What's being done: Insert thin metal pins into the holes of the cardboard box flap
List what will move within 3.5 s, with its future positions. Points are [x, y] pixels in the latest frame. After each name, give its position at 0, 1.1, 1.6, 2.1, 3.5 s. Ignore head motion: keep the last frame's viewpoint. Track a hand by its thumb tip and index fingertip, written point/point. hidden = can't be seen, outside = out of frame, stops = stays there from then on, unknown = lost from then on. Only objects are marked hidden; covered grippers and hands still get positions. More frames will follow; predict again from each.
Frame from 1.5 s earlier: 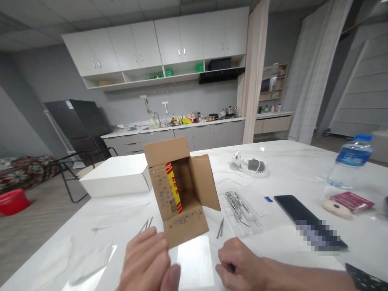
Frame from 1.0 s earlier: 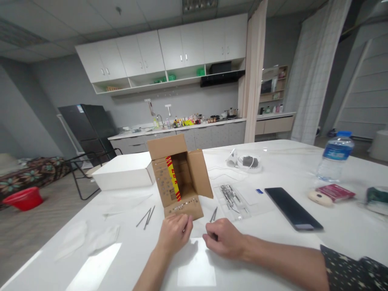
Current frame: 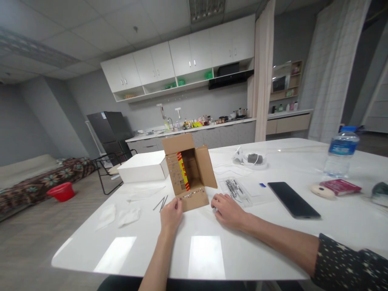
thin metal pin: hidden [210, 207] hidden hidden [191, 193]
right hand: [220, 210]/[214, 210] [215, 207]/[211, 212] [212, 208]/[211, 212] [209, 205]/[204, 206] [195, 196]/[192, 196]

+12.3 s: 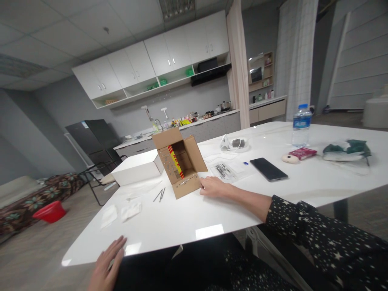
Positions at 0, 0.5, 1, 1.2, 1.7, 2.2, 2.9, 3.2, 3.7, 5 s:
thin metal pin: [201, 184] [194, 182] [186, 183] [185, 184] [182, 189] [180, 189] [179, 187] [177, 186] [180, 185] [187, 177]
left hand: [121, 254]/[126, 242] [134, 236]/[136, 226] [150, 215]/[149, 214] [158, 207]/[158, 210] [159, 204]/[159, 209] [156, 203]/[156, 208] [157, 205]/[157, 210] [158, 205]/[158, 210] [159, 204]/[159, 209] [155, 203]/[156, 208]
right hand: [204, 190]/[203, 188] [196, 186]/[193, 185] [188, 184]/[184, 185] [187, 187]/[183, 186] [185, 191]/[179, 188] [183, 191]/[177, 189] [180, 188]/[175, 190] [178, 187]/[175, 190] [182, 187]/[178, 187] [193, 178]/[190, 175]

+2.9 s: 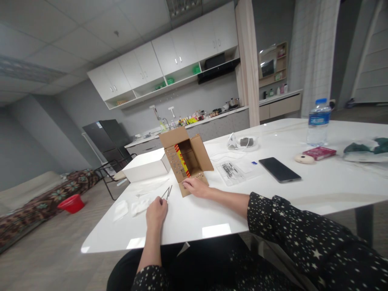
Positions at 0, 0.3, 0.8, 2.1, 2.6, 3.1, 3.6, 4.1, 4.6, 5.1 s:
thin metal pin: [184, 184] [183, 183] [185, 182] [193, 174] [195, 173] [196, 173] [197, 173] [197, 173] [197, 172] [191, 173]
right hand: [185, 184]/[181, 186] [184, 183]/[181, 186] [187, 184]/[183, 184] [198, 176]/[195, 172] [200, 173]/[198, 171] [200, 176]/[199, 173] [201, 175]/[199, 173] [201, 174]/[199, 173] [200, 174]/[199, 173] [193, 173]/[192, 172]

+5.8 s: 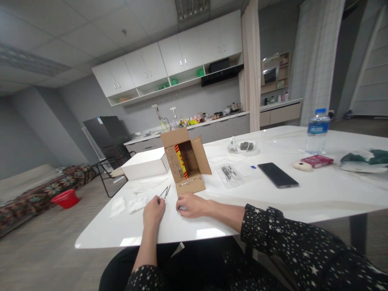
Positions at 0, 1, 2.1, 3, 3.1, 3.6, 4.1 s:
right hand: [181, 212]/[178, 212] [184, 207]/[182, 209] [188, 193]/[185, 182] [191, 191]/[188, 181] [191, 191]/[188, 182] [193, 186]/[192, 184] [195, 182]/[193, 180]

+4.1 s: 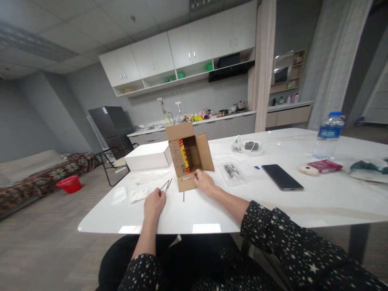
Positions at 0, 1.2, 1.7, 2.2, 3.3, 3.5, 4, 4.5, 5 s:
thin metal pin: hidden hidden hidden [191, 176] [190, 176] [190, 175] [189, 175] [185, 178] [184, 193]
right hand: [197, 178]/[195, 176] [195, 177]/[194, 175] [196, 177]/[194, 175] [196, 177]/[194, 175] [194, 176]/[192, 175] [194, 176]/[192, 175] [190, 177]/[189, 176] [187, 180]/[185, 180] [185, 195]/[182, 196]

